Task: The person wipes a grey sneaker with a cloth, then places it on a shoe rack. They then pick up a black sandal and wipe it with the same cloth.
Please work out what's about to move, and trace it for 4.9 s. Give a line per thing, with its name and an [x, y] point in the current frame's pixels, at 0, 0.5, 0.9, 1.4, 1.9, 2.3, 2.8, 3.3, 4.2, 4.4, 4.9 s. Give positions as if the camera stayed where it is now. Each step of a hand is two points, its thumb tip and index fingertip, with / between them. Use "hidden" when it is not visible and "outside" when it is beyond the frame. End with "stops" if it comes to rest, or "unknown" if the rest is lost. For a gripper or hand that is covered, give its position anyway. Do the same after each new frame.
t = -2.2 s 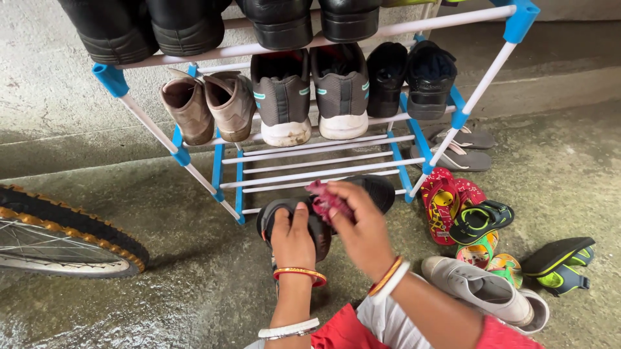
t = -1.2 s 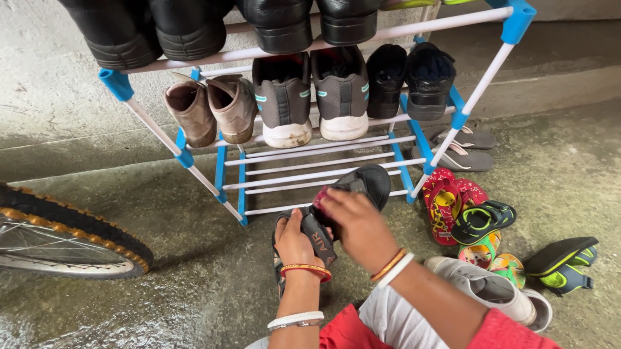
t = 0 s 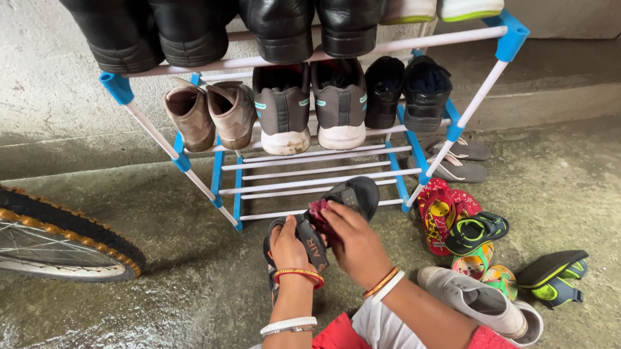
black strapped sandal: [322, 218] [312, 218] [306, 215] [313, 215] [313, 218] [305, 209] [307, 211] [316, 210] [313, 214] [316, 213] [308, 205]
maroon wiping cloth: [318, 212] [336, 215] [333, 227] [306, 216] [337, 194] [344, 231] [316, 231] [368, 178] [337, 207] [369, 208] [327, 208]
left hand: [289, 215]/[295, 222] [279, 214]/[286, 222] [268, 215]/[276, 218] [278, 215]/[285, 221] [279, 213]/[287, 216] [268, 211]/[276, 215] [272, 213]/[280, 216] [278, 207]/[286, 213] [305, 203]/[312, 225] [299, 204]/[305, 229] [322, 213]/[323, 212]
right hand: [334, 239]/[325, 212] [352, 232]/[339, 216] [343, 259]/[320, 249] [322, 247]/[310, 221] [353, 220]/[339, 200] [364, 242]/[345, 229] [334, 257]/[316, 246] [372, 208]/[361, 185] [368, 218]/[342, 202] [398, 218]/[370, 208] [356, 220]/[329, 203]

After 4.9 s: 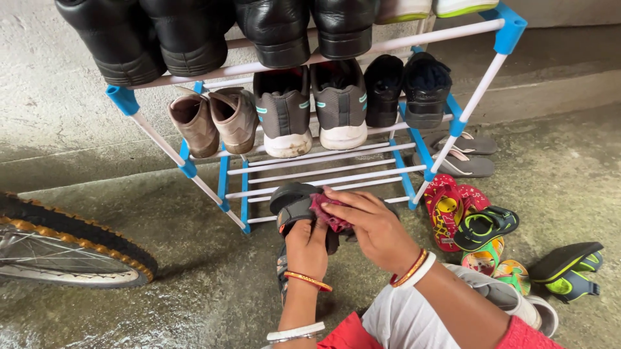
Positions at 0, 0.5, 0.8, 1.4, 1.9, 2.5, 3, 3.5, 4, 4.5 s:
black strapped sandal: [310, 207] [315, 204] [333, 211] [326, 212] [326, 214] [325, 219] [310, 225] [309, 223] [329, 211] [330, 205]
maroon wiping cloth: [329, 210] [338, 199] [365, 213] [371, 217] [362, 213] [358, 210] [361, 205] [370, 221] [319, 232] [357, 241]
left hand: [324, 216]/[325, 214] [336, 216]/[335, 213] [331, 213]/[330, 213] [311, 209]/[318, 216] [311, 204]/[319, 218] [299, 209]/[310, 217] [282, 214]/[295, 218] [271, 221]/[288, 220] [285, 217]/[316, 209] [284, 214]/[313, 202]
right hand: [358, 221]/[330, 206] [367, 212]/[340, 192] [394, 226]/[365, 208] [396, 236]/[373, 217] [379, 236]/[360, 218] [375, 234]/[357, 212] [380, 224]/[366, 204] [385, 241]/[367, 226] [338, 263]/[318, 239] [346, 259]/[346, 231]

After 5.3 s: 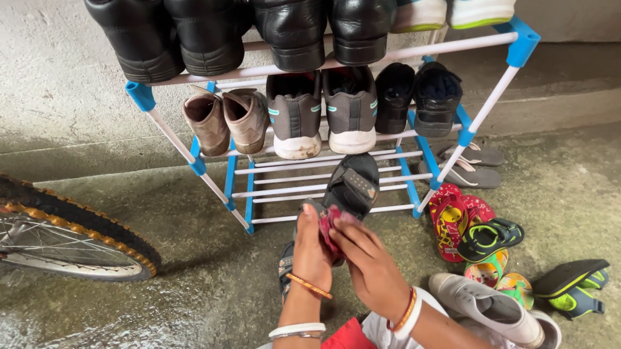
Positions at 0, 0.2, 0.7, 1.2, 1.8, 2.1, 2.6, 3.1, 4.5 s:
black strapped sandal: [342, 199] [340, 206] [326, 207] [324, 215] [322, 222] [325, 221] [324, 211] [319, 204] [318, 209]
maroon wiping cloth: [332, 229] [351, 245] [338, 253] [346, 241] [343, 254] [352, 222] [367, 224] [363, 241] [356, 240]
left hand: [304, 209]/[323, 204] [299, 209]/[319, 202] [275, 209]/[321, 212] [278, 215]/[311, 216] [295, 216]/[306, 219] [314, 218]/[309, 219] [318, 224]/[308, 214] [312, 223]/[301, 208] [312, 217]/[297, 204]
right hand: [353, 261]/[334, 233] [375, 262]/[351, 243] [361, 282]/[337, 267] [356, 268]/[345, 238] [354, 278]/[341, 246] [374, 243]/[357, 219] [387, 240]/[368, 223] [383, 248]/[359, 236] [378, 245]/[362, 229]

